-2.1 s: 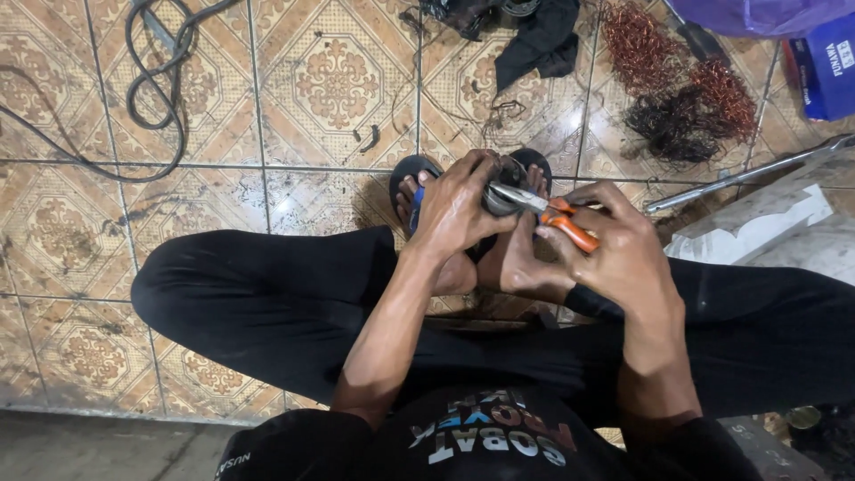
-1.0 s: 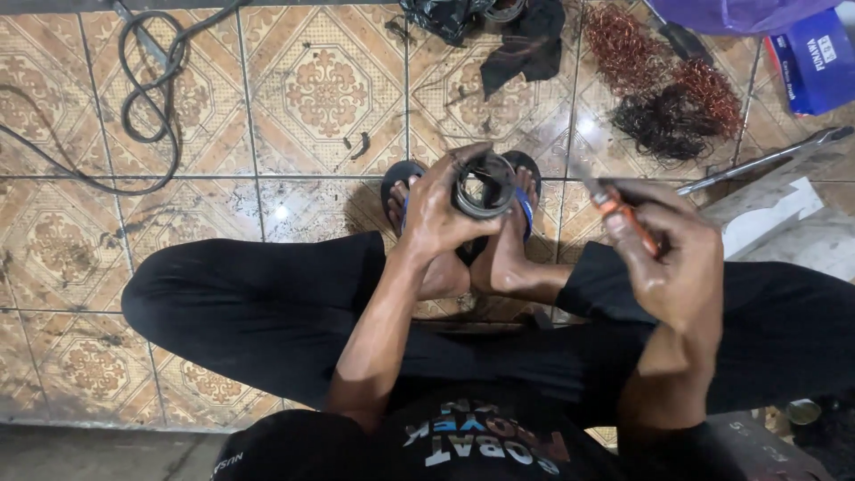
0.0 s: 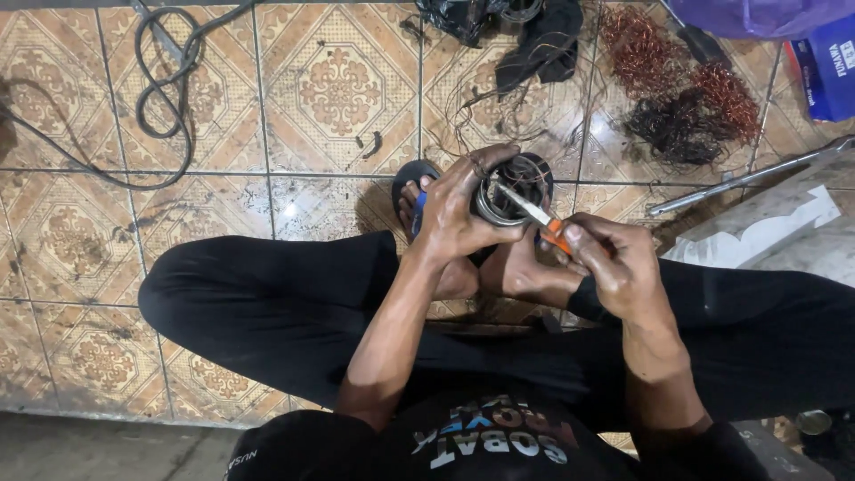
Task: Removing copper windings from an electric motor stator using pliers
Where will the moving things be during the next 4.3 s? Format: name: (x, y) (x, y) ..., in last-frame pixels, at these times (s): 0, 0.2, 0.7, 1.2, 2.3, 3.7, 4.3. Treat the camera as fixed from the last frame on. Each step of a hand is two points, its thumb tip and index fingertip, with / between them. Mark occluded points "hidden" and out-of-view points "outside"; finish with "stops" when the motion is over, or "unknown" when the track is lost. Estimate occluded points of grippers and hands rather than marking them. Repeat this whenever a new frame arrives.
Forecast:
cylindrical metal motor stator: (509, 191) (504, 191) (497, 214) (506, 200) (489, 184) (462, 165) (467, 168)
orange-handled needle-nose pliers: (549, 226) (548, 231) (560, 251) (567, 223) (603, 212) (500, 226) (495, 224)
left hand: (532, 226)/(511, 152) (528, 228)/(505, 157) (520, 247)/(498, 184) (529, 230)/(505, 162) (522, 205)/(485, 157) (423, 138)/(437, 150) (437, 136)/(449, 153)
right hand: (574, 225)/(559, 245) (570, 232)/(563, 259) (572, 257)/(588, 285) (577, 237)/(578, 236) (635, 225)/(607, 230) (532, 204)/(536, 249) (515, 208)/(511, 237)

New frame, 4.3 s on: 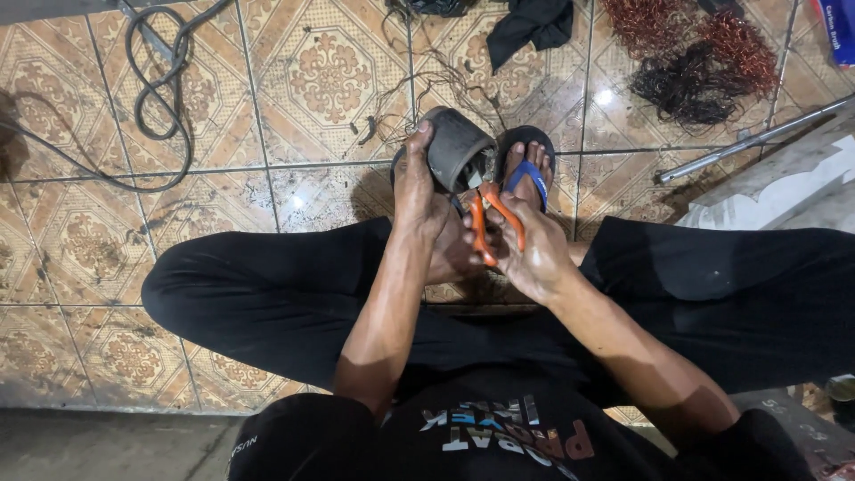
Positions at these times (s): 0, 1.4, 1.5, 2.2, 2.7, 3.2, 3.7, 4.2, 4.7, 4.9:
cylindrical metal motor stator: (458, 148) (430, 139) (431, 140) (436, 135) (419, 141) (434, 146) (458, 152) (447, 150) stops
orange-handled needle-nose pliers: (486, 203) (495, 220) (493, 225) (480, 205) (521, 198) (504, 205) (490, 201) (516, 201) (529, 200) (532, 204)
left hand: (424, 117)/(439, 133) (388, 114)/(413, 127) (388, 113)/(412, 126) (396, 111)/(420, 127) (372, 110)/(410, 122) (395, 111)/(427, 131) (424, 109)/(452, 136) (411, 111)/(438, 133) (418, 113)/(441, 133) (418, 109)/(443, 131)
right hand: (505, 185)/(504, 215) (512, 214)/(506, 232) (512, 222)/(515, 241) (498, 203)/(480, 220) (524, 229)/(533, 230) (510, 234)/(521, 229) (490, 207)/(498, 239) (526, 213)/(536, 229) (537, 220)/(553, 226) (540, 222)/(556, 229)

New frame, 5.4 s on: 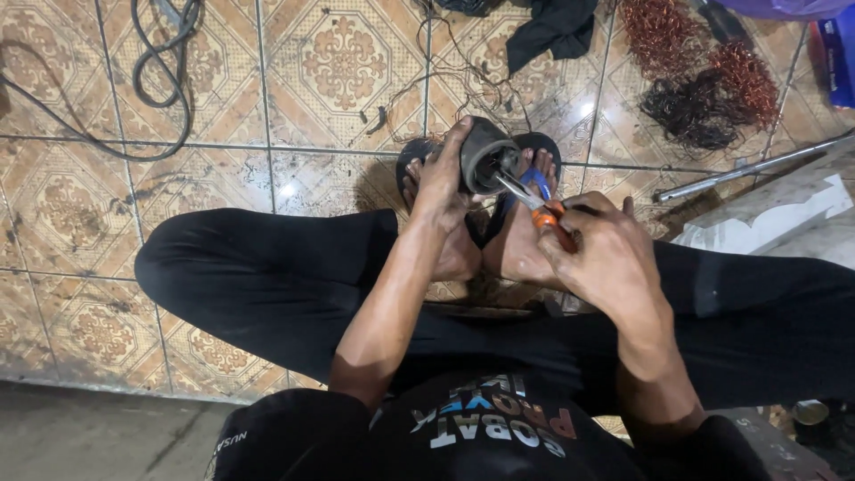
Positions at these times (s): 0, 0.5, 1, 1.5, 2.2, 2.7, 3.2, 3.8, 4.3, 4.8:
cylindrical metal motor stator: (488, 155) (486, 155) (486, 152) (493, 157) (532, 196) (545, 204) (548, 212) (534, 203) (544, 207) (547, 209)
orange-handled needle-nose pliers: (544, 211) (540, 212) (527, 190) (639, 186) (589, 222) (651, 212) (666, 215) (601, 216) (607, 229) (611, 246)
left hand: (470, 108)/(466, 143) (475, 107)/(465, 139) (466, 113)/(482, 134) (513, 160)/(483, 127) (544, 234)/(551, 160) (553, 247)/(561, 167) (560, 265)/(558, 172) (545, 246)/(535, 156) (554, 253)/(528, 139) (559, 257)/(513, 177)
right hand: (546, 239)/(564, 244) (543, 234)/(559, 240) (541, 199)/(539, 218) (631, 206)/(650, 229) (595, 250)/(598, 244) (673, 230)/(641, 226) (681, 239)/(666, 227) (604, 247)/(608, 236) (619, 244)/(629, 265) (629, 261)/(604, 265)

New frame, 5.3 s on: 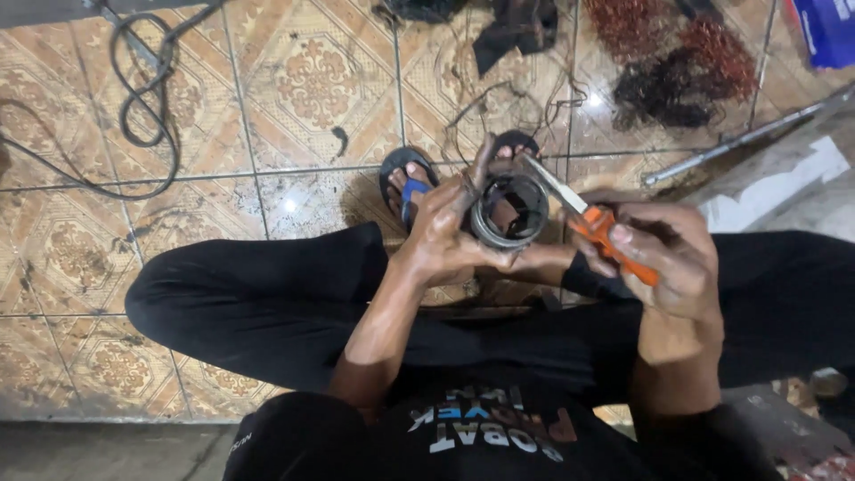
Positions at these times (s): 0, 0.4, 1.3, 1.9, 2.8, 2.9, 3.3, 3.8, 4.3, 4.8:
cylindrical metal motor stator: (508, 210) (494, 209) (502, 208) (487, 182) (495, 193) (497, 194) (494, 186) (497, 213) (473, 219) (432, 186)
orange-handled needle-nose pliers: (592, 220) (593, 230) (576, 208) (598, 137) (543, 145) (561, 142) (606, 132) (617, 194) (592, 154) (537, 169)
left hand: (528, 259)/(459, 201) (516, 257)/(484, 155) (524, 252)/(487, 166) (514, 214)/(483, 131) (496, 240)/(498, 199) (501, 238)/(506, 188) (515, 228)/(503, 159) (519, 256)/(502, 198) (495, 252)/(471, 211) (409, 189)/(381, 156)
right hand: (616, 241)/(607, 235) (603, 258)/(589, 238) (588, 218)/(600, 234) (597, 156)/(588, 164) (505, 180)/(522, 169) (514, 177)/(530, 163) (553, 182)/(568, 170) (571, 224)/(599, 231) (568, 186)/(571, 162) (548, 183)/(533, 198)

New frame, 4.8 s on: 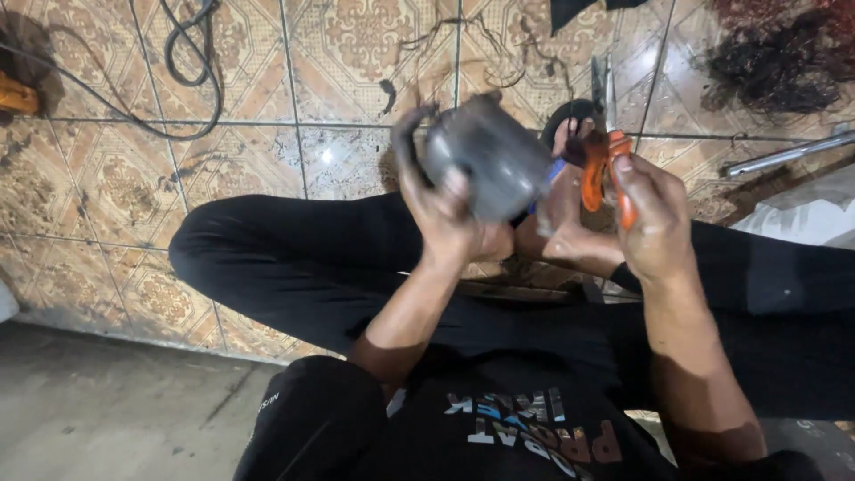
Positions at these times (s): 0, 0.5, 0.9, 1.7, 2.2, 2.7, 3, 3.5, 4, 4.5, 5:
cylindrical metal motor stator: (486, 160) (448, 125) (460, 128) (480, 127) (480, 126) (484, 150) (505, 175) (539, 204) (540, 196) stops
orange-handled needle-nose pliers: (607, 147) (584, 202) (591, 208) (580, 213) (574, 216) (597, 191) (584, 173) (672, 204) (680, 211) (687, 201) (685, 198)
left hand: (461, 163)/(431, 119) (397, 118)/(473, 97) (406, 125)/(500, 105) (427, 120)/(502, 97) (426, 122)/(498, 91) (493, 186)/(436, 132) (521, 229)/(483, 119) (461, 232)/(536, 142) (534, 261)/(498, 185) (541, 254)/(519, 186) (543, 260)/(510, 142)
right hand: (619, 164)/(596, 180) (596, 223)/(573, 207) (604, 233)/(580, 209) (593, 237)/(578, 223) (588, 239)/(576, 239) (621, 209)/(612, 217) (582, 212)/(581, 217) (604, 237)/(650, 220) (601, 234)/(638, 261) (608, 228)/(650, 247) (610, 223)/(656, 204)

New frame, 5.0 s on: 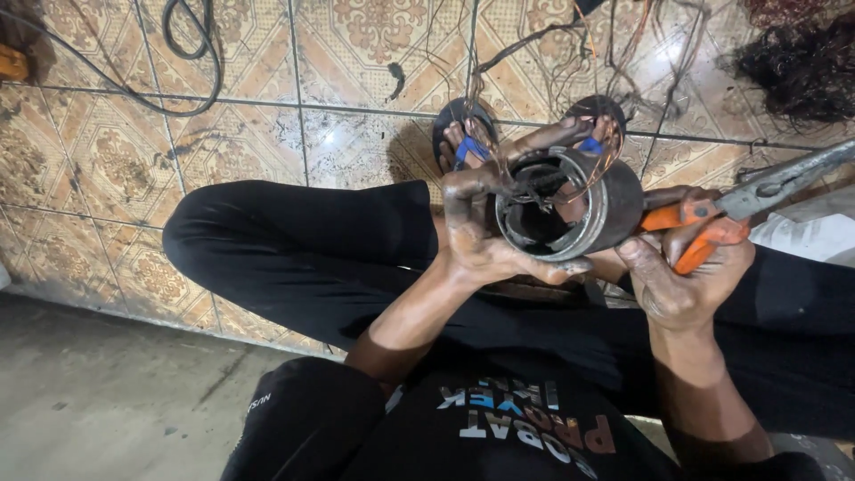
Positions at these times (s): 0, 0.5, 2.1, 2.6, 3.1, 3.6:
cylindrical metal motor stator: (568, 203) (564, 152) (536, 103) (514, 72) (507, 50) (485, 69)
orange-handled needle-nose pliers: (713, 214) (666, 164) (608, 135) (739, 150) hidden hidden
left hand: (563, 274)/(537, 148) (577, 195)/(558, 132) (569, 110)/(537, 81) (522, 106)/(528, 55) (486, 77)/(527, 25) (460, 68)/(482, 62)
right hand: (631, 234)/(682, 218) (602, 190)/(627, 171) (572, 157)/(579, 165) (686, 155)/(700, 147) unknown

